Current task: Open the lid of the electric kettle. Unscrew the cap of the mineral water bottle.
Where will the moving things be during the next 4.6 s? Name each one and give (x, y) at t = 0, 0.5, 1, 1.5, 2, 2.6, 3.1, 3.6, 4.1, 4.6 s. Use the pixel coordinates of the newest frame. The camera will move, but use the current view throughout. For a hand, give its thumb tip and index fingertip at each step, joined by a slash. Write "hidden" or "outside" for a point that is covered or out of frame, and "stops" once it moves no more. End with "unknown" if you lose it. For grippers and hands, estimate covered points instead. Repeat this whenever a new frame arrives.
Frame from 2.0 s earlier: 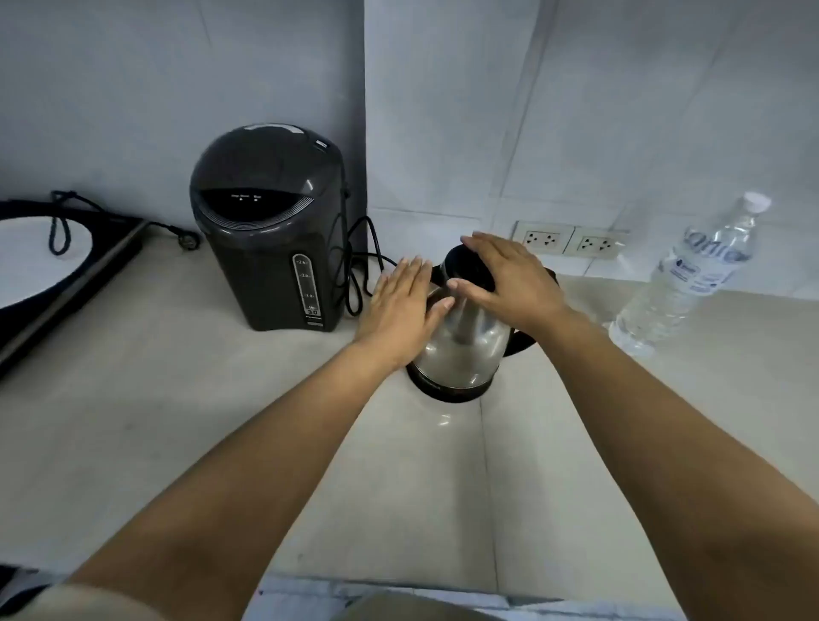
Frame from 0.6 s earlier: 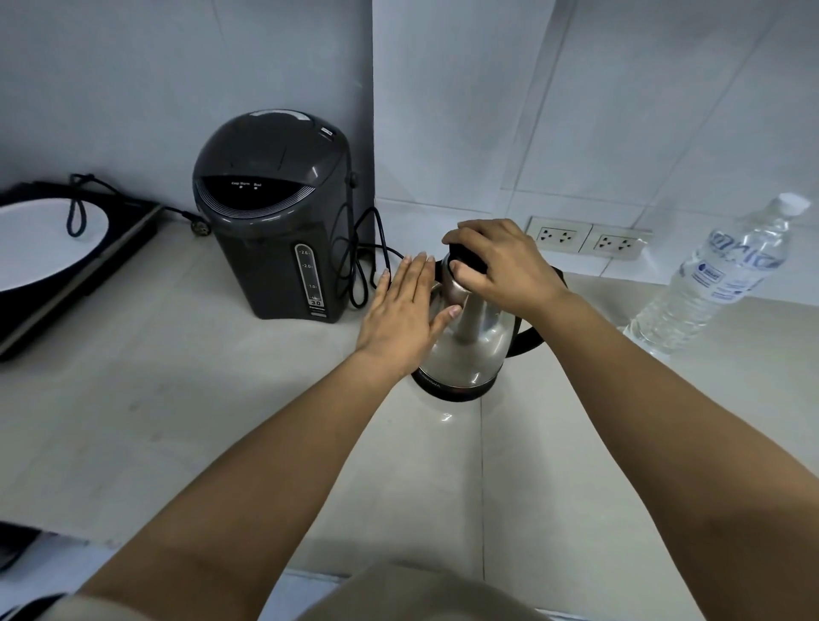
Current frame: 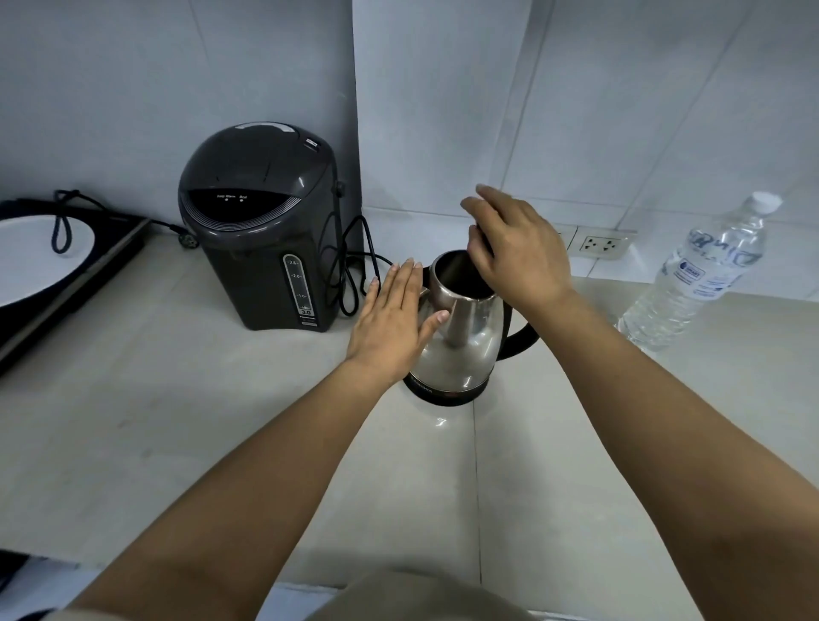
steel electric kettle with black lid: (458, 335) (460, 339) (460, 338) (464, 336) (464, 336) (467, 328) (452, 371) (387, 427) (373, 416) (366, 413)
left hand: (442, 307)/(414, 260) (441, 307)/(413, 262) (442, 307)/(413, 262) (446, 305)/(410, 260) (450, 306)/(411, 261) (459, 302)/(417, 256) (429, 356)/(387, 305) (352, 437)/(303, 378) (344, 439)/(291, 383) (378, 488)/(321, 421)
right hand: (478, 227)/(471, 204) (533, 235)/(558, 204) (531, 254)/(558, 219) (573, 269)/(605, 229) (539, 318)/(568, 289) (541, 309)/(553, 302) (533, 341)/(545, 329) (471, 389)/(482, 376) (443, 371)/(452, 360) (483, 424)/(501, 383)

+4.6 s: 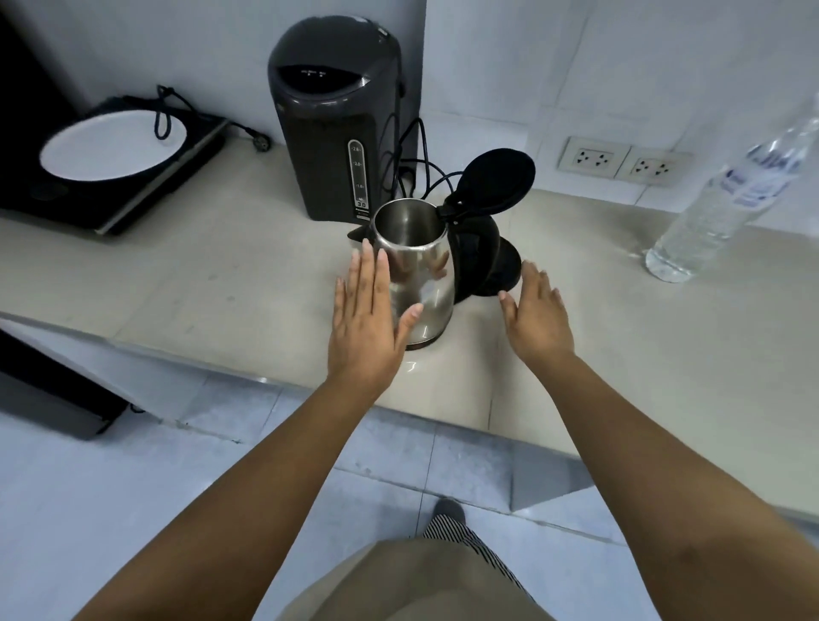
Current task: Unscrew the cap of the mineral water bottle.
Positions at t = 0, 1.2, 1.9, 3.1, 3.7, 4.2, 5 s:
clear plastic water bottle: (732, 202) (732, 202) (725, 196) (579, 294) (504, 309) (515, 307) (507, 296)
white bottle cap: outside outside outside (675, 192) (552, 216) (570, 220) (551, 204)
left hand: (417, 302)/(376, 252) (693, 260)/(665, 221) (761, 217)/(710, 179) (619, 328)/(557, 269) (537, 347)/(464, 273) (547, 325)/(471, 240) (520, 317)/(472, 214)
right hand: (508, 292)/(529, 263) (761, 223)/(808, 199) (810, 112)/(807, 116) (651, 201)/(655, 201) (533, 230)/(551, 220) (532, 207)/(564, 204) (531, 201)/(529, 189)

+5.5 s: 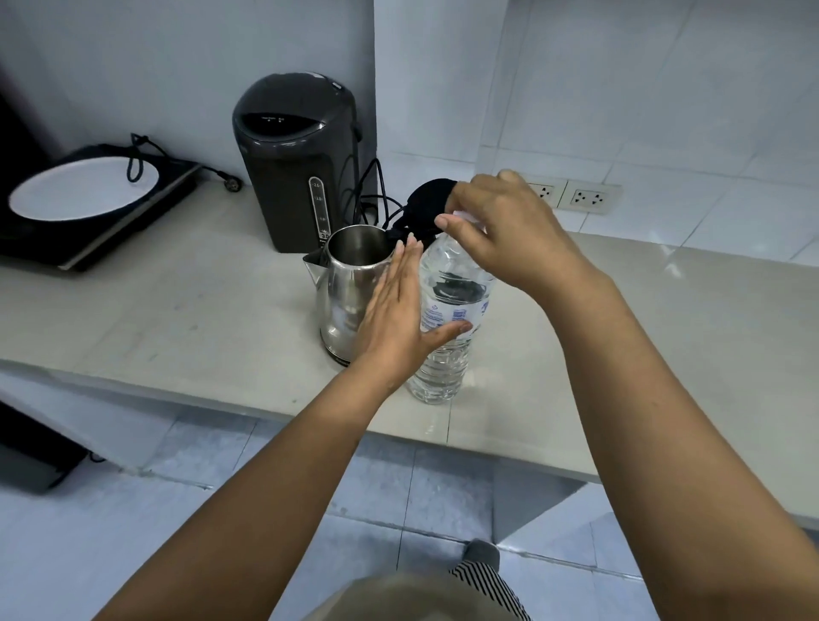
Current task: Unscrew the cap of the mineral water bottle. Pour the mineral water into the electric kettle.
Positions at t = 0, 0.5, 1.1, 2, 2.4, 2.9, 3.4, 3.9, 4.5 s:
clear plastic water bottle: (450, 311) (449, 312) (451, 308) (451, 311) (454, 309) (453, 307) (450, 311) (449, 302) (418, 290)
white bottle cap: (462, 219) (464, 216) (463, 213) (511, 303) (494, 371) stops
left hand: (467, 319)/(411, 237) (465, 318)/(409, 239) (464, 319)/(406, 239) (465, 318)/(403, 251) (464, 315)/(399, 252) (461, 317)/(401, 257) (464, 340)/(402, 286) (458, 377)/(405, 324) (443, 345)/(364, 284)
right hand: (438, 213)/(453, 214) (439, 210)/(470, 208) (435, 213)/(473, 206) (507, 306)/(519, 296) (500, 373)/(499, 367) (495, 370)/(499, 344) (468, 258)/(487, 218) (421, 299)/(469, 236) (390, 271)/(440, 228)

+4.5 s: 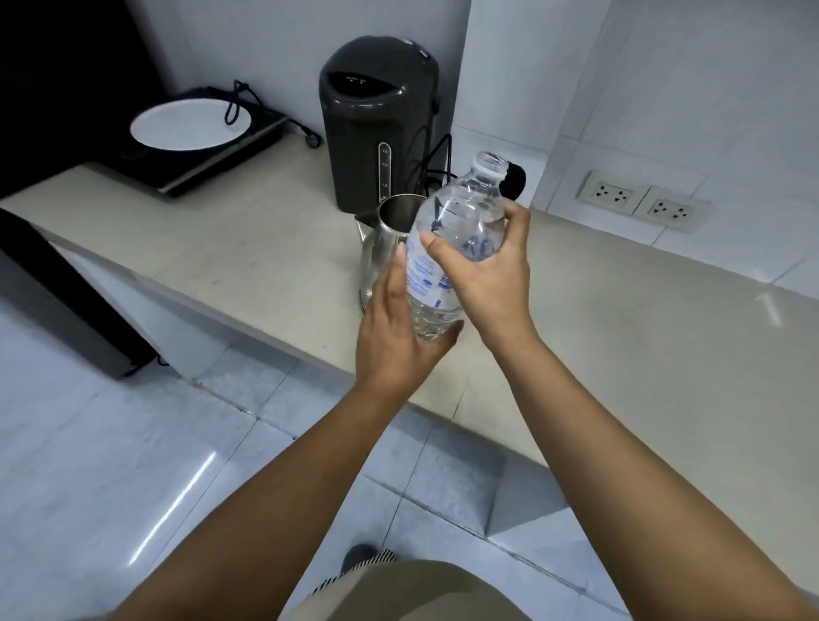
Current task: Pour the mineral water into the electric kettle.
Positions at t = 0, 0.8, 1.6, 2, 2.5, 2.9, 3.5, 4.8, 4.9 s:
clear plastic water bottle: (448, 262) (372, 244) (318, 268) (304, 268) stops
left hand: (463, 321)/(398, 247) (389, 285)/(333, 192) (330, 303)/(324, 209) (316, 297)/(318, 203) (315, 294)/(321, 202) (312, 292)/(321, 198) (312, 288)/(326, 194) (317, 287)/(334, 186) (316, 288)/(333, 187)
right hand: (423, 238)/(482, 206) (430, 172)/(441, 160) (468, 197)/(494, 166) (480, 194)/(499, 166) stops

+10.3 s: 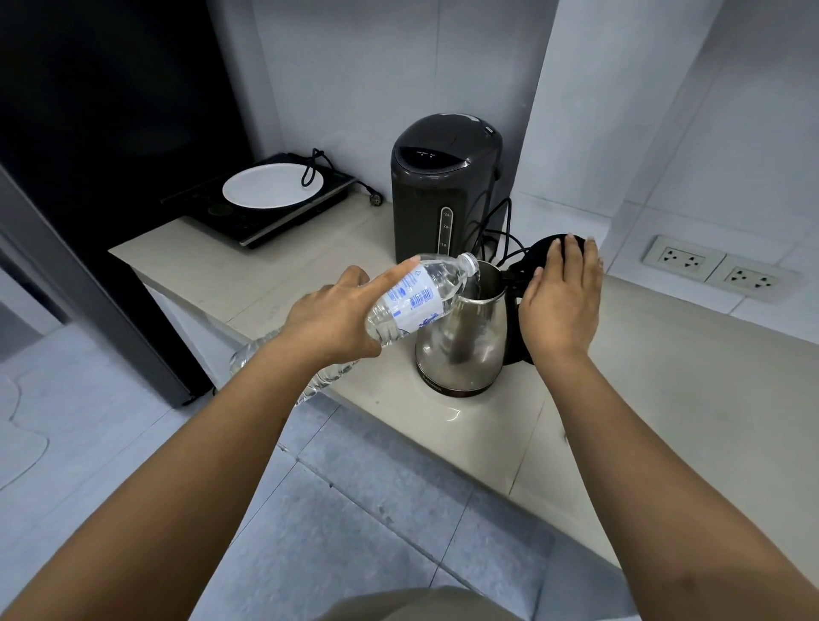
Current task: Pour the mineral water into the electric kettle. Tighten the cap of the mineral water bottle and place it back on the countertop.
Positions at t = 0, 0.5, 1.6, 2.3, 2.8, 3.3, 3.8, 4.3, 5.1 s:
steel electric kettle with black lid: (466, 334) (466, 334) (466, 334) (466, 334) (466, 334) (466, 334) (466, 334) (444, 313) (448, 319)
clear plastic water bottle: (365, 319) (365, 316) (365, 318) (385, 325) (422, 325) (447, 337) (500, 357) (488, 365) (491, 362)
left hand: (379, 343)/(412, 251) (379, 342)/(411, 250) (380, 340)/(413, 249) (394, 347)/(412, 251) (446, 355)/(390, 265) (473, 363)/(404, 299) (517, 388)/(455, 314) (510, 407)/(446, 324) (519, 395)/(458, 315)
right hand: (547, 268)/(566, 243) (547, 268)/(566, 244) (547, 268)/(566, 244) (547, 268)/(565, 244) (547, 270)/(563, 244) (548, 268)/(561, 244) (573, 255)/(600, 233) (542, 243)/(565, 201) (569, 263)/(598, 235)

